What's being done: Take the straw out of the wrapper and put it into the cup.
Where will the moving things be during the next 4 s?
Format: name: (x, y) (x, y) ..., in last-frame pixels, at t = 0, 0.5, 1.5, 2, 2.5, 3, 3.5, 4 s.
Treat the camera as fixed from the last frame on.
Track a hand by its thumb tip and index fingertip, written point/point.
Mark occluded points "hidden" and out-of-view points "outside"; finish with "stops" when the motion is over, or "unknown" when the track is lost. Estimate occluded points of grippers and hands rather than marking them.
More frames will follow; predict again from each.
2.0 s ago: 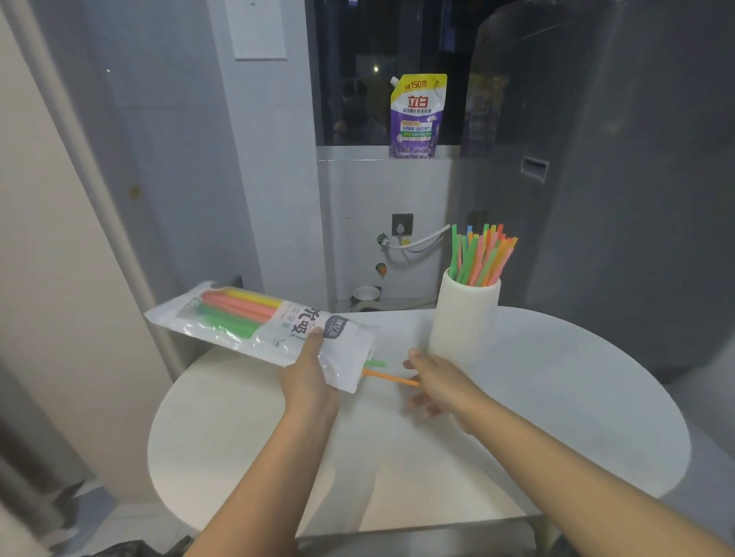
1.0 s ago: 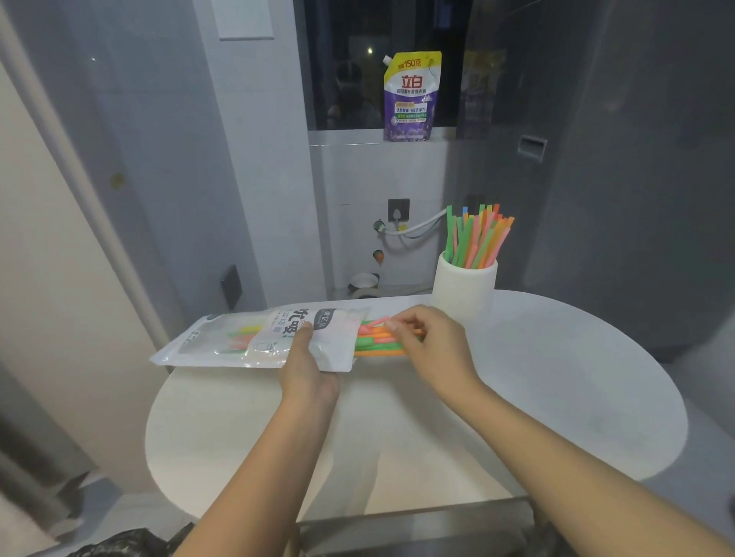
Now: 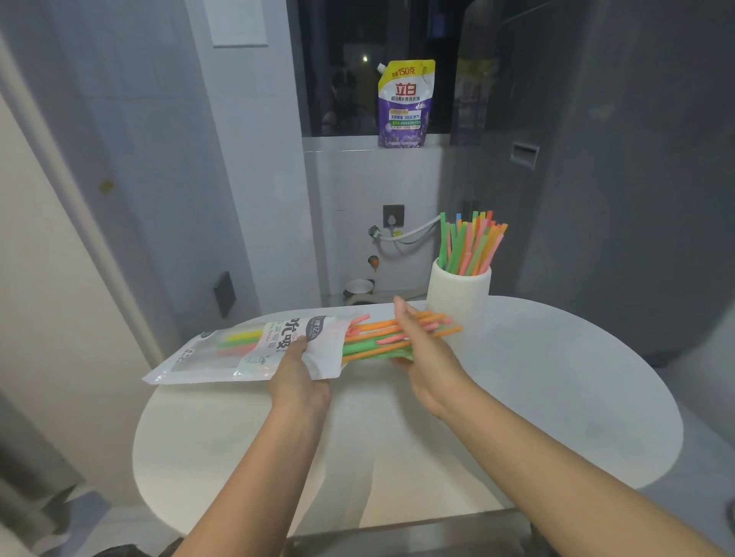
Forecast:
bunch of mostly orange straws: (379, 336) (438, 281) (439, 333) (550, 187) (527, 140) (485, 191) (478, 230) (458, 251)
right hand: (389, 301)/(383, 297) (486, 214)/(466, 246) (417, 303)/(420, 326) (528, 164)/(507, 191) (503, 105)/(501, 145) (466, 169)/(471, 189) (462, 194)/(480, 195) (461, 206)/(455, 205)

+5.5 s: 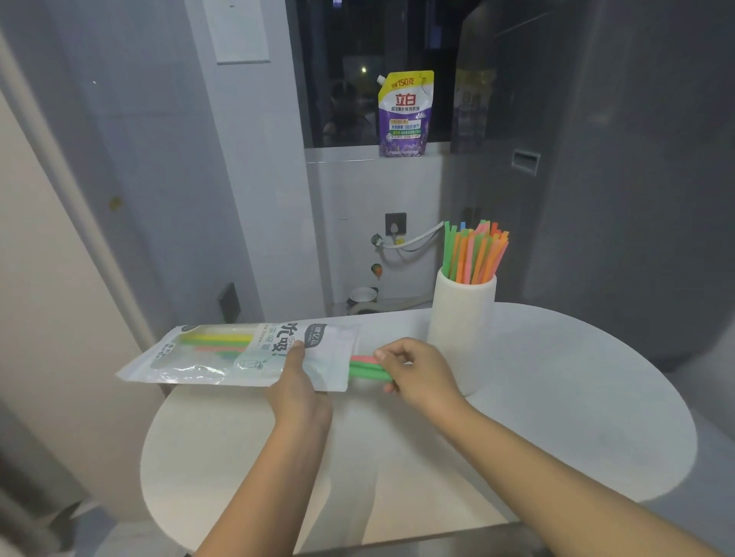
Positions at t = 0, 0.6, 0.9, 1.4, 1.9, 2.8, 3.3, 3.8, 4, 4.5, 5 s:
plastic straw wrapper: (243, 356) (237, 360) (263, 357) (245, 363) (249, 363) stops
bunch of mostly green straws with blue and pink: (333, 364) (351, 355) (379, 358) (469, 314) (448, 333) (529, 171) (486, 212) (467, 267) stops
small bunch of yellow, green and pink straws: (235, 341) (231, 348) (253, 345) (238, 353) (242, 352) (243, 350) stops
left hand: (306, 339)/(292, 337) (301, 341)/(288, 340) (322, 344)/(313, 340) (306, 345)/(294, 345) (308, 346)/(296, 346) (309, 344)/(299, 342) (308, 344)/(296, 340) (308, 343)/(299, 340) stops
right hand: (376, 350)/(374, 358) (375, 344)/(372, 350) (375, 324)/(363, 331) (465, 263)/(459, 305) (419, 327)/(427, 351) (501, 153)/(500, 192) (471, 193)/(476, 209) (467, 168)/(472, 134) (452, 223)/(450, 214) (475, 213)/(462, 199) (474, 248)/(474, 215)

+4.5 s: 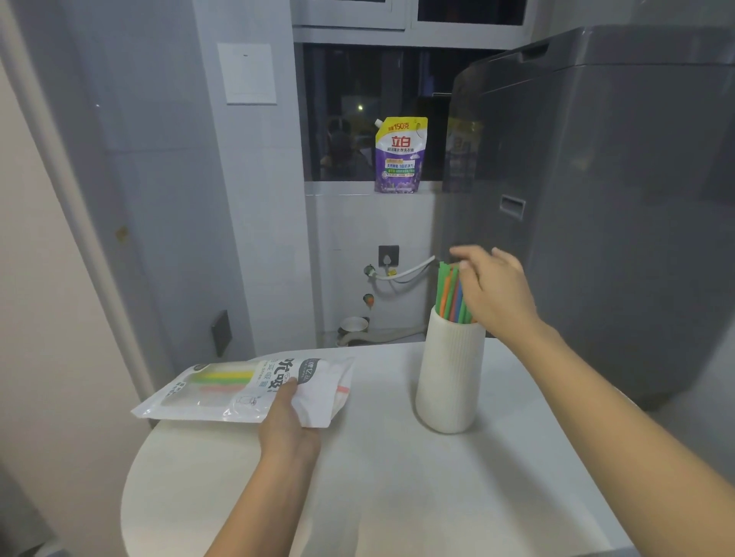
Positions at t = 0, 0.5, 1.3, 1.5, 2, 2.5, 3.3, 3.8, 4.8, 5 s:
plastic straw wrapper: (247, 390) (247, 392) (245, 361) (250, 327) (248, 371) (243, 320) (240, 386) (250, 385) (235, 392) (238, 392)
small bunch of yellow, green and pink straws: (239, 378) (241, 379) (239, 341) (248, 306) (313, 391) (321, 383) (354, 410) (368, 400) (473, 344) (490, 347)
left hand: (303, 375)/(294, 370) (304, 375)/(296, 370) (308, 361)/(298, 353) (326, 354)/(309, 341) (315, 369)/(292, 359) (328, 352)/(304, 338) (298, 380)/(284, 372) (307, 377)/(292, 370) (294, 380)/(281, 375) (297, 380)/(283, 375)
right hand: (467, 257)/(455, 242) (465, 290)/(465, 258) (398, 364)/(390, 356) (391, 368)/(365, 388) (379, 378)/(361, 402) (384, 383)/(364, 416) (386, 388)/(398, 419) (413, 360)/(400, 374) (472, 303)/(469, 334) (478, 295)/(465, 336)

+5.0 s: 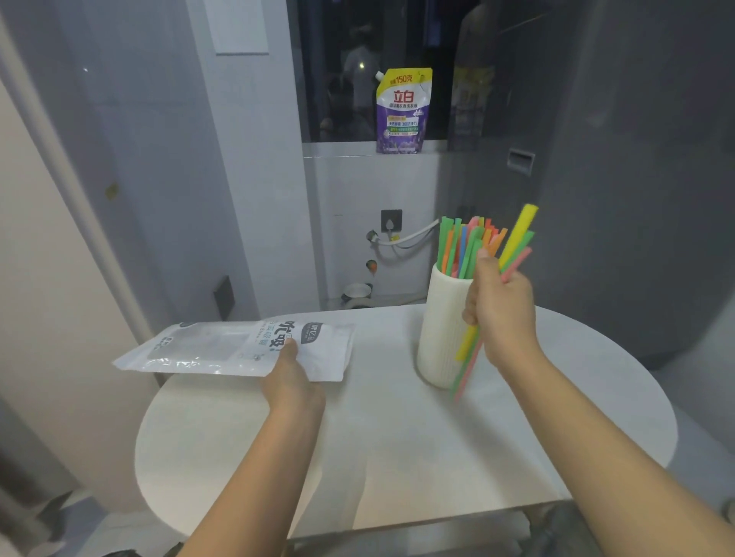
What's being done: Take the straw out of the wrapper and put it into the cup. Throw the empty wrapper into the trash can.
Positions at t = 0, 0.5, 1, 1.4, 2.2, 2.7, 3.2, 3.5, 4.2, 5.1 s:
plastic straw wrapper: (240, 349) (242, 346) (242, 348) (245, 349) (247, 348) (247, 346) (248, 346) (251, 346) (264, 344) (92, 505)
small bunch of yellow, green and pink straws: (491, 299) (474, 329) (527, 254) (563, 146) (491, 195) (482, 236) (475, 259) hidden hidden hidden
left hand: (298, 338)/(284, 334) (297, 336)/(286, 333) (297, 337)/(284, 334) (300, 336)/(289, 331) (300, 334)/(289, 330) (298, 333)/(289, 328) (300, 334)/(290, 329) (304, 334)/(293, 329) (311, 332)/(304, 328) (96, 509)/(86, 530)
right hand: (481, 247)/(466, 288) (449, 315)/(458, 345) (486, 251)/(489, 298) (514, 151)/(510, 189) (468, 188)/(468, 209) (477, 189)/(488, 172) (482, 213)/(477, 194) (461, 228)/(456, 195) (431, 266)/(424, 243) (193, 417)/(195, 372)

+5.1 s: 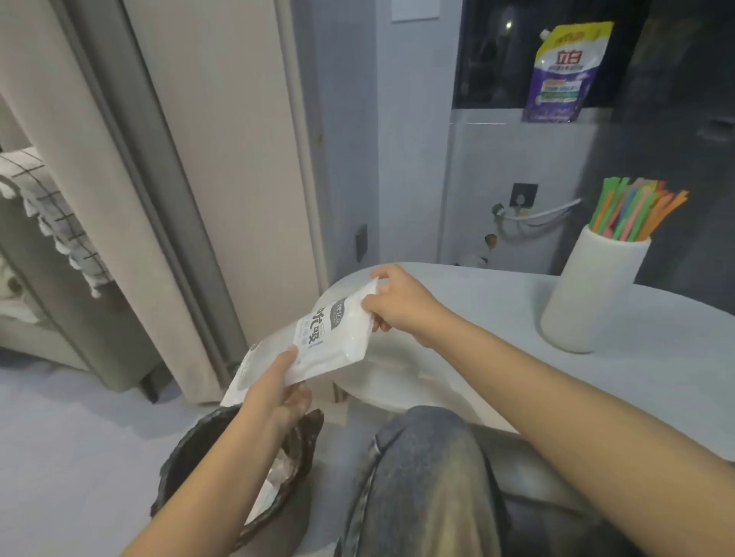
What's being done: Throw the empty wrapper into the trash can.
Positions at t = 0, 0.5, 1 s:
plastic straw wrapper: (304, 342) (264, 436) (275, 458)
left hand: (302, 348)/(297, 358) (263, 441)/(262, 451) (274, 438)/(281, 443)
right hand: (371, 303)/(370, 276) (303, 384)/(302, 386) (297, 410)/(309, 389)

